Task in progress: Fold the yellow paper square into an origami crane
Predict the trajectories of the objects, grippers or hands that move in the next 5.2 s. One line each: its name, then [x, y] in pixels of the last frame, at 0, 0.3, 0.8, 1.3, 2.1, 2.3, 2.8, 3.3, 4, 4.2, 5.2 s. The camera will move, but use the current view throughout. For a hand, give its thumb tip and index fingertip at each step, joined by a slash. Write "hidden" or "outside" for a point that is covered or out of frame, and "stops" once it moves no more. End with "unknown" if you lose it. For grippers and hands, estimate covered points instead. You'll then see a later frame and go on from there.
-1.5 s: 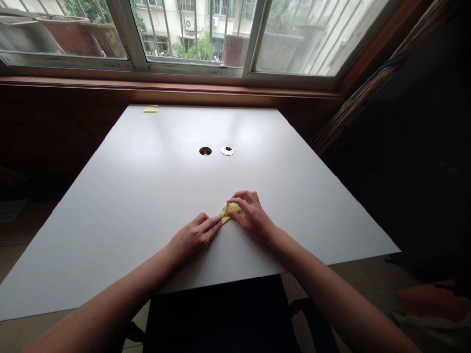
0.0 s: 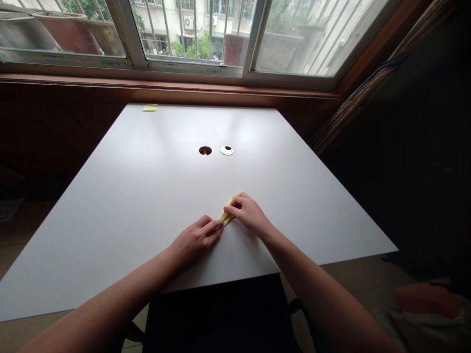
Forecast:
left hand: [216, 236]/[224, 231] [216, 233]/[227, 225] [215, 234]/[225, 228] [215, 235]/[224, 231] [219, 237]/[226, 233] [219, 238]/[225, 233] [220, 239]/[226, 232] [218, 238]/[225, 231] [222, 239]/[230, 232] [221, 239]/[230, 231] [215, 233]/[233, 226]
right hand: [227, 206]/[231, 212] [229, 207]/[231, 211] [222, 210]/[225, 213] [227, 209]/[230, 205] [229, 207]/[231, 209] [230, 206]/[231, 206] [234, 203]/[233, 194] [234, 203]/[232, 195] [235, 203]/[233, 202] [235, 204]/[232, 200] [239, 221]/[228, 214]

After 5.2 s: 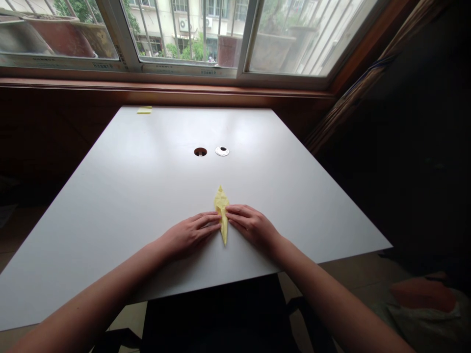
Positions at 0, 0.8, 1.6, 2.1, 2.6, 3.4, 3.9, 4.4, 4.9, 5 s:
left hand: [209, 235]/[227, 227] [203, 228]/[223, 219] [203, 231]/[221, 221] [204, 231]/[221, 221] [205, 231]/[222, 220] [203, 228]/[220, 220] [202, 222]/[219, 218] [208, 214]/[219, 208] [212, 212]/[210, 210] [212, 214]/[210, 212]
right hand: [233, 221]/[222, 216] [233, 239]/[223, 223] unknown

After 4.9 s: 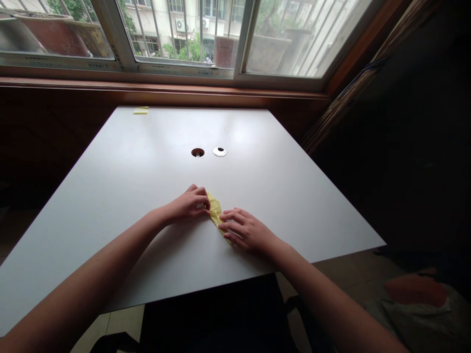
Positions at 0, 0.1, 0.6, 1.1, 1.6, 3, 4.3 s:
left hand: [211, 212]/[208, 211] [211, 214]/[208, 213] [213, 213]/[206, 214] [215, 215]/[207, 214] [210, 211]/[204, 211] [206, 235]/[212, 217] [210, 237]/[225, 225]

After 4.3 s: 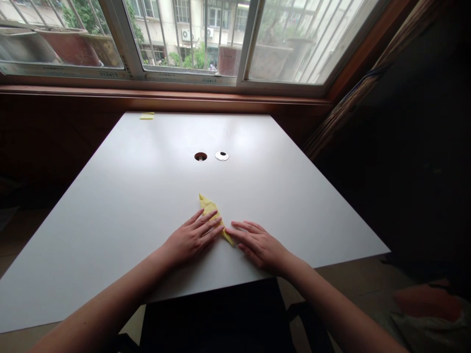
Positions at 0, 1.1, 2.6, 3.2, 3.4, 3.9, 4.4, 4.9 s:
yellow folded origami paper: [213, 214] [210, 210] [203, 209] stops
right hand: [243, 246]/[228, 231] [245, 243]/[232, 235] [233, 228]/[230, 228] [234, 231]/[229, 229] [234, 231]/[229, 229] [236, 233]/[226, 229] [239, 236]/[228, 232] [242, 233]/[233, 228]

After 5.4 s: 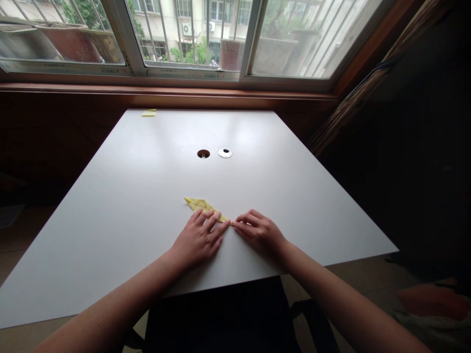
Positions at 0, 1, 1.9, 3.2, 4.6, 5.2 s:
yellow folded origami paper: [205, 208] [203, 208] [216, 219] [202, 198] [201, 175] [204, 179]
left hand: [222, 238]/[232, 222] [223, 236]/[232, 221] [214, 219]/[220, 217] [198, 191]/[200, 179] [203, 178]/[200, 187] [206, 181]/[203, 189]
right hand: [239, 229]/[231, 225] [238, 224]/[236, 226] [227, 222]/[229, 221] [213, 209]/[215, 211] [208, 196]/[211, 204] [210, 191]/[211, 195]

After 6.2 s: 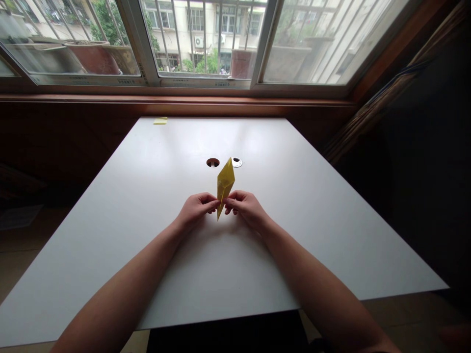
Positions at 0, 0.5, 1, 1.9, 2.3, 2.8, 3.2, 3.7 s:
left hand: [222, 201]/[219, 205] [221, 202]/[218, 206] [222, 202]/[219, 205] [222, 201]/[220, 206] [217, 197]/[220, 198] [220, 203]/[222, 191] [222, 207]/[226, 202] [224, 208]/[225, 200]

